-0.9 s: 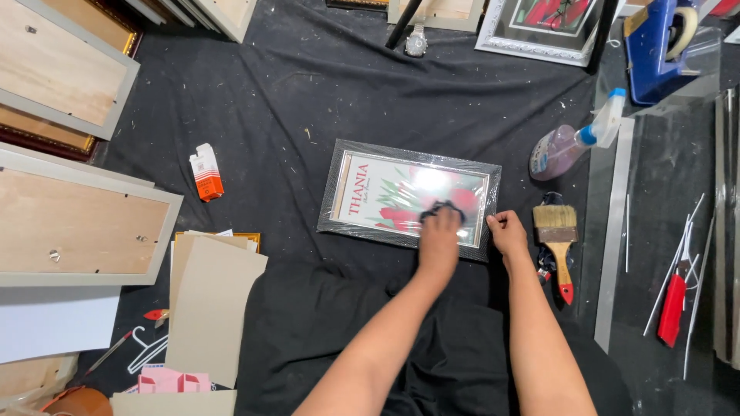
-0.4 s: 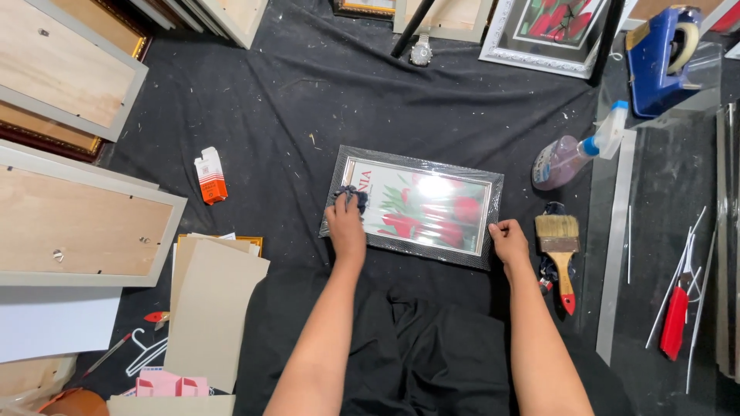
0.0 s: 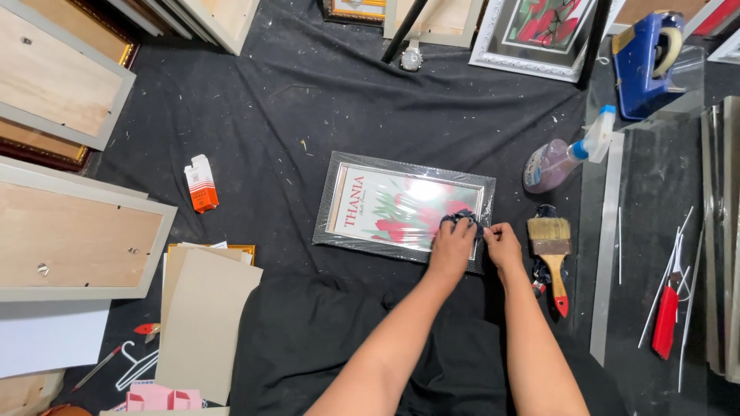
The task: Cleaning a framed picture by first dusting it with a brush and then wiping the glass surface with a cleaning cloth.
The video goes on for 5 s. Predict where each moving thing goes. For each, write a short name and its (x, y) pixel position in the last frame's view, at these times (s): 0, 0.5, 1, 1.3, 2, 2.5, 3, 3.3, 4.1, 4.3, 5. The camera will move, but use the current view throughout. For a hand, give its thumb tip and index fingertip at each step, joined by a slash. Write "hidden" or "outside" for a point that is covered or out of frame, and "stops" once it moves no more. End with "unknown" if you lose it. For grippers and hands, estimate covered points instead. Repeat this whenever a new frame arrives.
dark cleaning cloth: (461, 223) (365, 196) (367, 185) (393, 183) (452, 189) (470, 215) (467, 241) (467, 186) (436, 227) (429, 225) (403, 193)
left hand: (467, 234)/(474, 226) (377, 196)/(380, 193) (371, 198)/(375, 183) (394, 196)/(400, 180) (453, 200)/(457, 183) (472, 224)/(482, 212) (465, 247)/(477, 237) (464, 194)/(474, 183) (433, 236)/(446, 227) (426, 231)/(438, 222) (402, 201)/(409, 194)

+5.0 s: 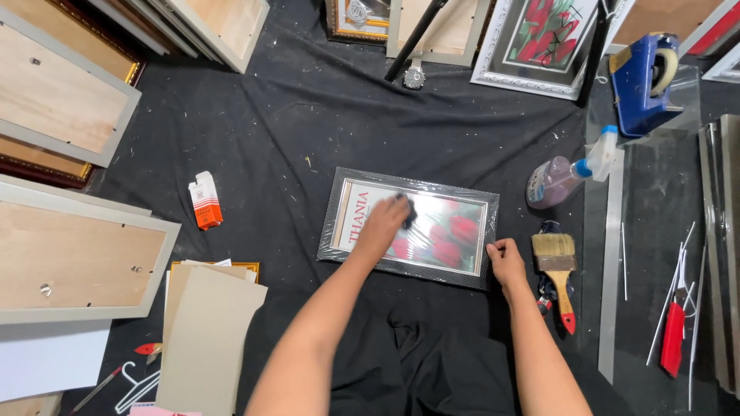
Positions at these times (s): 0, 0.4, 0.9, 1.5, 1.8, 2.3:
dark cleaning cloth: (404, 210) (388, 245) (377, 230) (359, 217) (351, 224) (348, 235)
left hand: (402, 218)/(410, 211) (391, 254)/(394, 251) (380, 235)/(385, 233) (358, 226)/(361, 220) (348, 233)/(353, 227) (345, 240)/(351, 235)

